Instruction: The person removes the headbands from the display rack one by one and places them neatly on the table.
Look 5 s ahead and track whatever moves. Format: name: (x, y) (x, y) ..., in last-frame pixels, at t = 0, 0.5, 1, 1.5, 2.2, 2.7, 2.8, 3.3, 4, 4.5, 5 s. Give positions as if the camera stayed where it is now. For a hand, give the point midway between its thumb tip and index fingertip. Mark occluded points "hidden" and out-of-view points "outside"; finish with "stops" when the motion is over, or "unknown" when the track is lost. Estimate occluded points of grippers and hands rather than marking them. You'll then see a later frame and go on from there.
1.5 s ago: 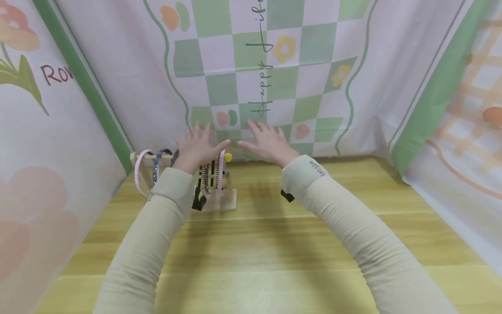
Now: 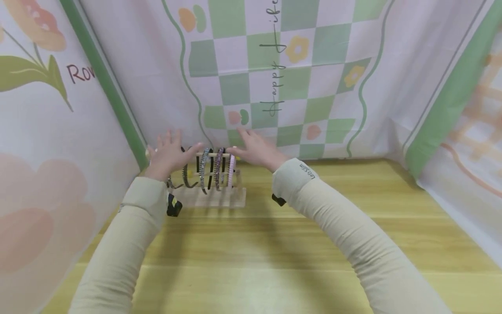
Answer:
left hand: (200, 135) (180, 139) (167, 143) (163, 153) (164, 168) (170, 176) (172, 179) (176, 187) (182, 196) stops
right hand: (242, 137) (237, 139) (237, 143) (237, 146) unknown

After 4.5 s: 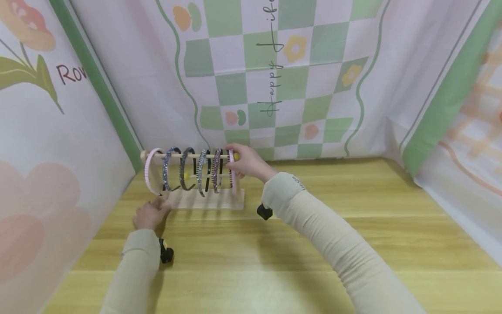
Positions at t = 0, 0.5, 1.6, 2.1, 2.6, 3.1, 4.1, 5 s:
pink headband with black teeth: (233, 170) (231, 166) (234, 160) (237, 157) (243, 150) (253, 147) (272, 160) (276, 174)
right hand: (236, 156) (235, 150) (238, 141) (242, 138) (250, 130) (262, 128) (287, 146) (291, 166)

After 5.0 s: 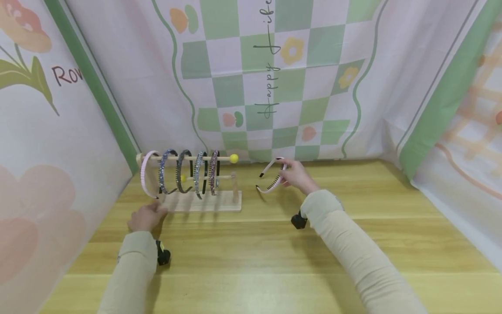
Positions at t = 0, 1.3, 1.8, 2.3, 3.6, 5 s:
pink headband with black teeth: (274, 176) (266, 187) (264, 187) (263, 187) stops
right hand: (289, 167) (283, 193) (278, 194) (277, 196) (288, 162) (258, 135)

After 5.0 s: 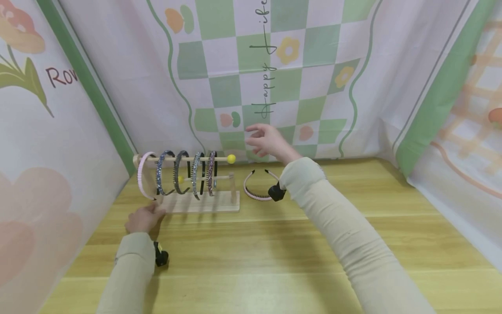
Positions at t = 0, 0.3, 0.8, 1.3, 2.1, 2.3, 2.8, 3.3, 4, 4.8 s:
mauve rhinestone headband: (211, 174) (211, 174) (211, 174) (211, 174) (212, 174) (212, 174) (214, 173) (216, 167) (222, 156) (244, 148)
right hand: (256, 135) (247, 138) (233, 147) (221, 155) (217, 160) (218, 160) (219, 158) (223, 151) (229, 140) (255, 133)

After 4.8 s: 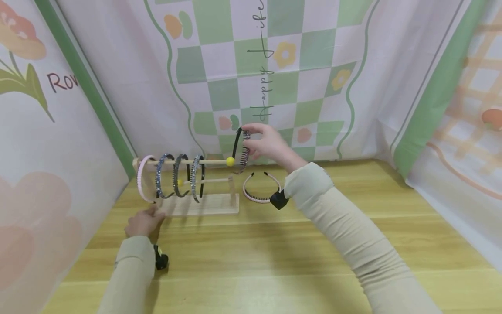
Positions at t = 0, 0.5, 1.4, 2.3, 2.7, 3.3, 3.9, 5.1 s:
mauve rhinestone headband: (242, 150) (258, 149) (280, 153) (296, 172) (300, 177) (303, 184) stops
right hand: (253, 135) (270, 134) (296, 140) (313, 159) (323, 172) (322, 192) (318, 198) (315, 177)

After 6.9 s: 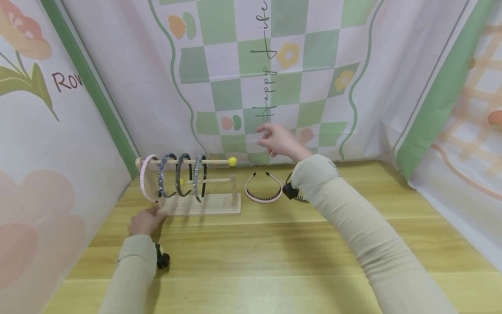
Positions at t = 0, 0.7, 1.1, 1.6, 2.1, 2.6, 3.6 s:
right hand: (267, 137) (235, 140) (222, 147) (210, 153) (203, 159) (204, 163) (208, 155)

